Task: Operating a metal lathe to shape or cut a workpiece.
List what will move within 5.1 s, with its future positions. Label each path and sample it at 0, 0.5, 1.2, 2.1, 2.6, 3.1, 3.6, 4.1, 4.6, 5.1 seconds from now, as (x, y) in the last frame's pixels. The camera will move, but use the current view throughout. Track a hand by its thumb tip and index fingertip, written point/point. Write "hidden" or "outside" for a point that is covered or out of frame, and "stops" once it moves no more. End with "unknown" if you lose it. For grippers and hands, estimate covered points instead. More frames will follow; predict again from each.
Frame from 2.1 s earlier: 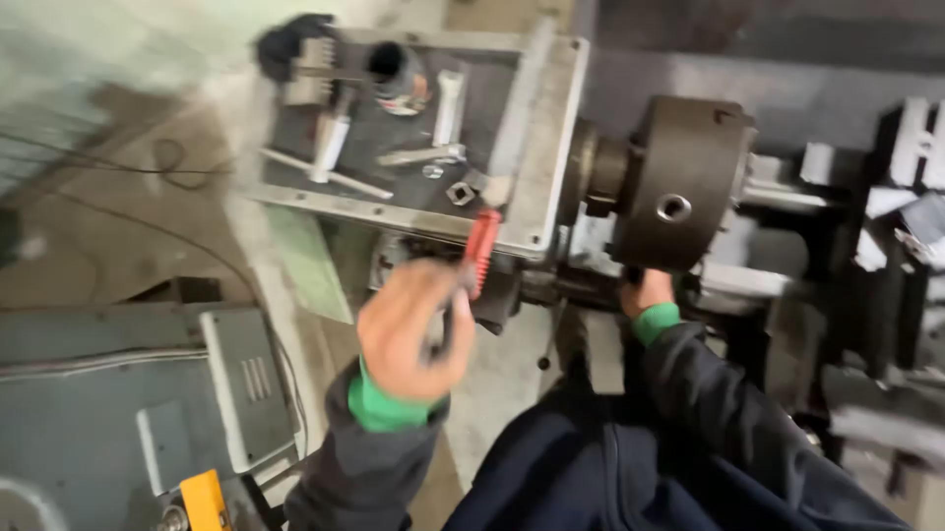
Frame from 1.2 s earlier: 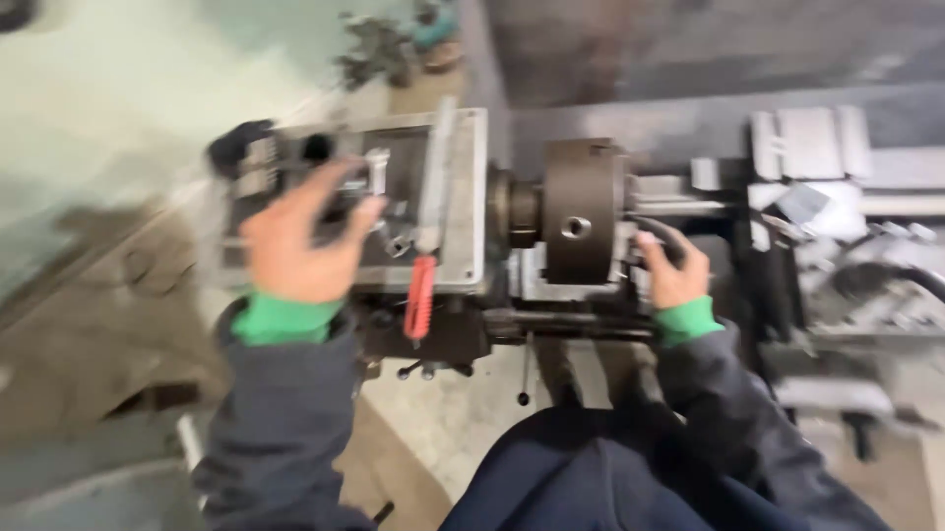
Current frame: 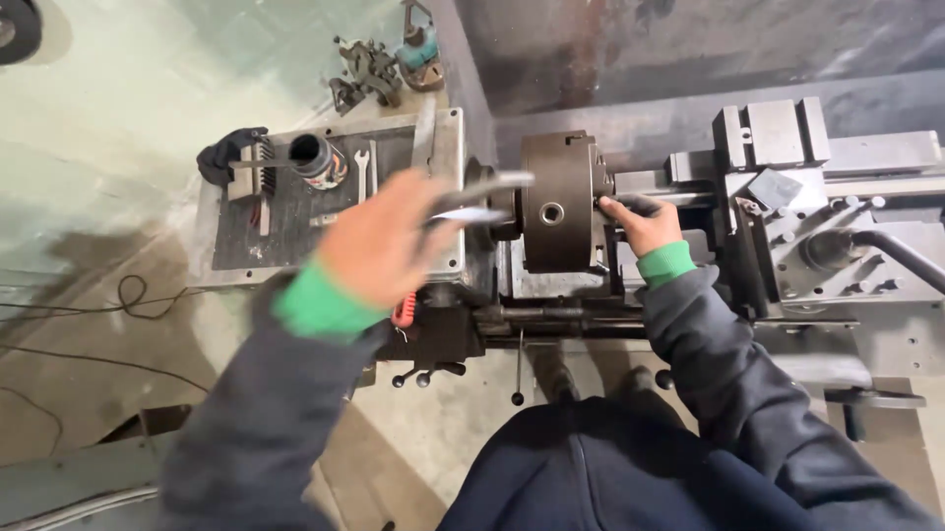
T-handle chuck key: (470, 201) (542, 224) (560, 151) stops
short square metal tube: (602, 201) (595, 200) (691, 253) outside outside outside outside (860, 246) (836, 243) (864, 229)
left hand: (458, 228)/(450, 197) (556, 228)/(562, 219) (682, 267)/(680, 213) outside outside outside outside (844, 450)/(815, 420) (724, 423)/(712, 410) (698, 421)/(685, 412)
right hand: (605, 205)/(604, 205) (604, 203)/(597, 200) (702, 260)/(703, 248) outside outside outside outside (871, 260)/(889, 215) (830, 258)/(822, 217) (861, 242)/(874, 216)

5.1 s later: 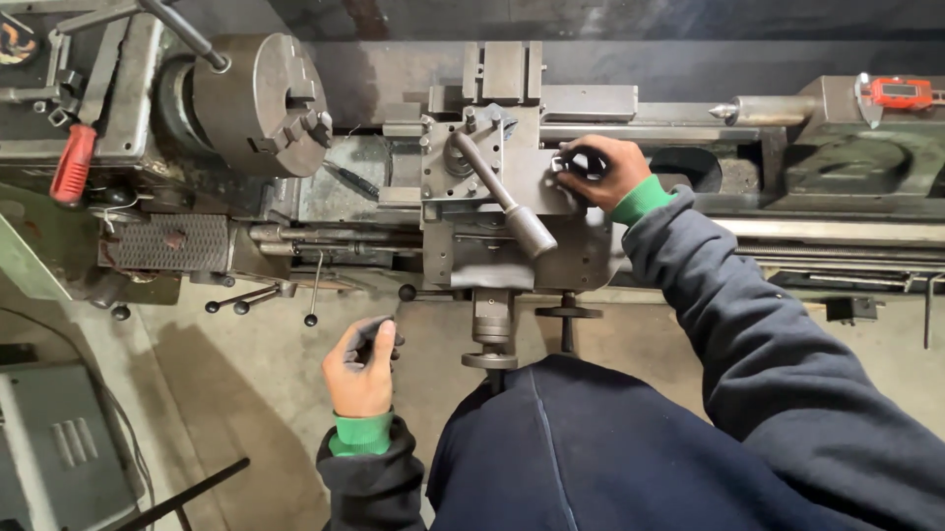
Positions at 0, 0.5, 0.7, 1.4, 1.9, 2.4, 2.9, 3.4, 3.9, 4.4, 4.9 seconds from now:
short square metal tube: (560, 165) (560, 170) (557, 170) (698, 88) (805, 82) (817, 97) (748, 186) (848, 280) outside outside hidden
left hand: (387, 326)/(388, 321) (391, 324)/(391, 319) (396, 320)/(398, 316) (419, 327)/(418, 323) (419, 328)/(418, 324) (418, 333)/(417, 327) (430, 347)/(429, 344) (619, 358)/(619, 339) (703, 356)/(693, 340) (704, 356)/(691, 337) (588, 409)/(579, 387)
right hand: (559, 178)/(565, 153) (582, 223)/(560, 159) (582, 222)/(559, 158) (676, 108)/(698, 84) (761, 99)/(825, 85) (776, 111)/(836, 99) (742, 213)/(809, 195) (820, 284)/(847, 268) (943, 131)/outside outside (699, 253)/(695, 244)

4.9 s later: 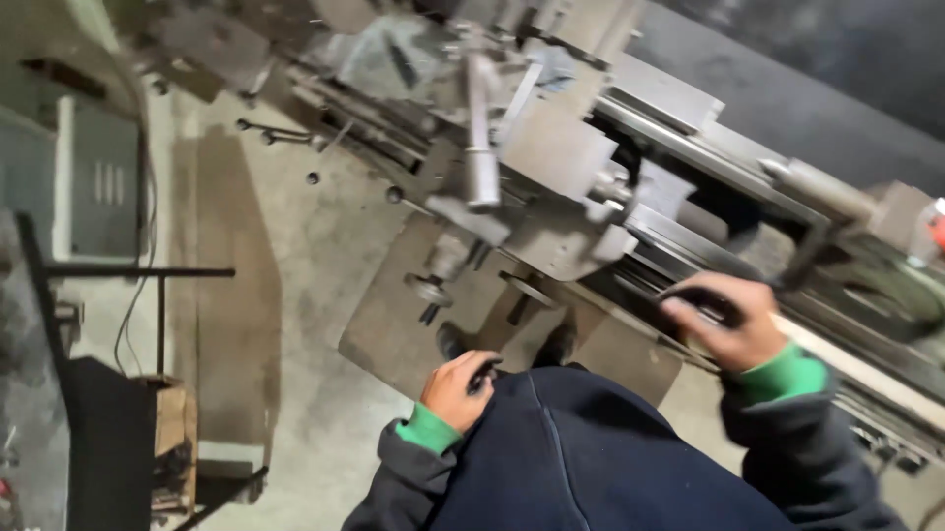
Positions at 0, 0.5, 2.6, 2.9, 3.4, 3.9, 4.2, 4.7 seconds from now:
short square metal tube: hidden hidden outside outside outside (89, 110) (120, 125) (147, 109)
left hand: (489, 378)/(495, 357) (402, 408)/(396, 394) (128, 148)/(136, 131) outside outside/(6, 15) (60, 128)/(84, 88) (94, 140)/(117, 101) (54, 76)/(73, 41)
right hand: (669, 307)/(672, 298) (505, 302)/(506, 299) (349, 357)/(357, 351) (290, 260)/(310, 250) (5, 83)/(3, 49) (124, 146)/(119, 135) (153, 157)/(166, 131) (147, 128)/(170, 103)

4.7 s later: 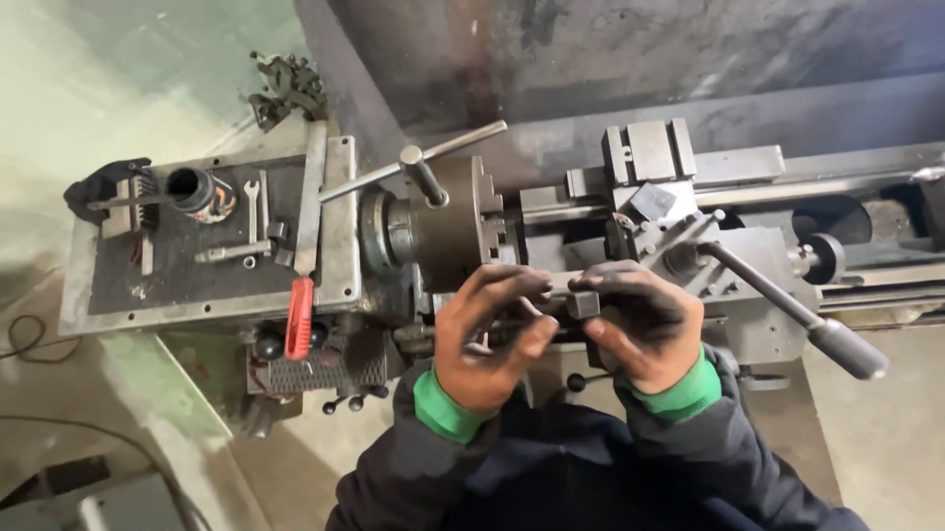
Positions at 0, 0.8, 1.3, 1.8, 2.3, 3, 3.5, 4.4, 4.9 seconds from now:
T-handle chuck key: (415, 162) (415, 162) (415, 162) (415, 162) (415, 162) (415, 162) (415, 162) (418, 179) (422, 184)
short square metal tube: (585, 304) (557, 248) (556, 243) (537, 251) (534, 251) (535, 248) (548, 235) (505, 238) (508, 238)
left hand: (548, 321)/(539, 279) (551, 274)/(525, 251) (548, 270)/(521, 246) (532, 277)/(515, 234) (532, 274)/(507, 238) (528, 273)/(513, 228) (474, 267)/(451, 204) (429, 193)/(412, 145) (414, 210)/(444, 199)
right hand: (590, 322)/(592, 286) (585, 275)/(576, 245) (585, 270)/(577, 242) (564, 275)/(561, 240) (567, 273)/(569, 246) (555, 272)/(560, 232) (554, 242)/(550, 224) (512, 240)/(508, 230) (518, 241)/(512, 234)

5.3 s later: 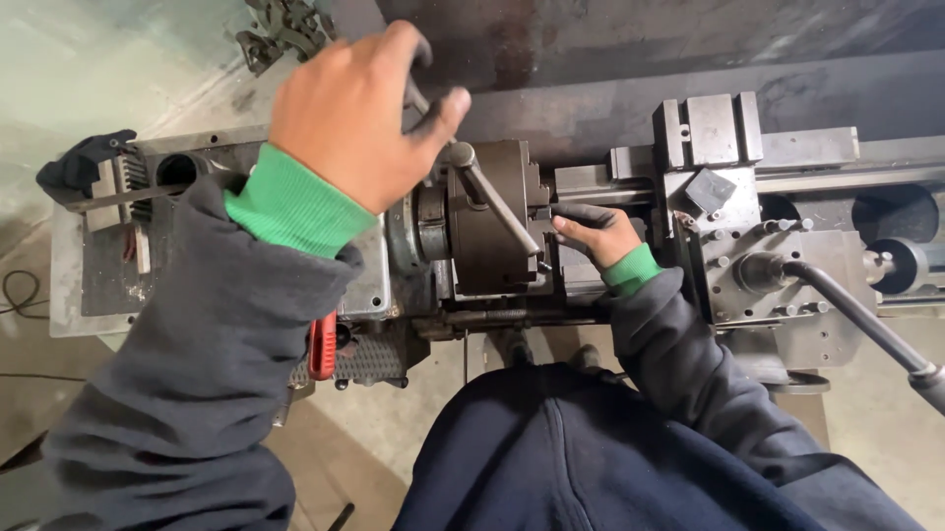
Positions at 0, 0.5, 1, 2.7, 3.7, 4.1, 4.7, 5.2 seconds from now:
T-handle chuck key: (464, 159) (475, 159) (475, 155) (315, 222) (312, 242) stops
thin lever with ball knob: hidden hidden (461, 405) (461, 405) (471, 386) (480, 360) stops
large carriage handwheel: (791, 383) (791, 383) (791, 383) hidden (748, 368) (738, 356) (741, 356) (721, 350)
small cross-slide handwheel: hidden hidden hidden hidden (687, 436) (687, 436) (680, 429) (666, 421)
lathe carriage with tool post: (760, 273) (760, 273) (760, 273) (760, 273) (720, 269) (709, 256) (683, 275) (636, 259)
left hand: (453, 103)/(413, 72) (508, 183)/(449, 125) (482, 171)/(449, 142) (292, 256)/(296, 214) (479, 382)/(459, 372) (511, 373)/(482, 365) (693, 462)/(706, 450) (714, 466)/(728, 450)
right hand: (560, 224)/(553, 210) (569, 221)/(565, 202) (609, 256)/(616, 223) (811, 348)/(817, 342) (758, 382)/(755, 381) (715, 369)/(721, 376) (758, 374)/(758, 373) (687, 358)/(695, 368)

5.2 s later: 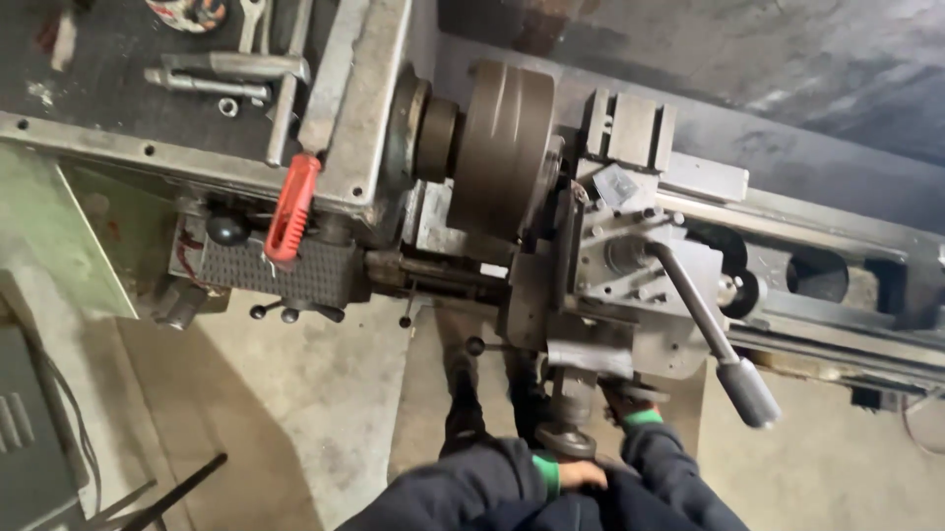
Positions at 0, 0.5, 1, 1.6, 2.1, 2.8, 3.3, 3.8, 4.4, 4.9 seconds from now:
small cross-slide handwheel: (565, 441) (566, 440) (553, 451) (546, 450) (547, 446) (551, 445) stops
lathe carriage with tool post: (623, 257) (623, 272) (609, 273) (601, 273) (602, 268) (604, 263) stops
left hand: (600, 493)/(616, 481) (489, 496)/(528, 486) (605, 492)/(616, 492) (589, 480)/(596, 481) (538, 480)/(554, 470) (568, 463)/(567, 475) (555, 473)/(561, 471) (596, 485)/(586, 501) (595, 463)/(585, 475) (569, 463)/(568, 470)
right hand: (602, 388)/(605, 400) (610, 417)/(621, 430) (626, 415)/(613, 392) (605, 395)/(643, 388) (601, 391)/(654, 387) (604, 389)/(657, 385) stops

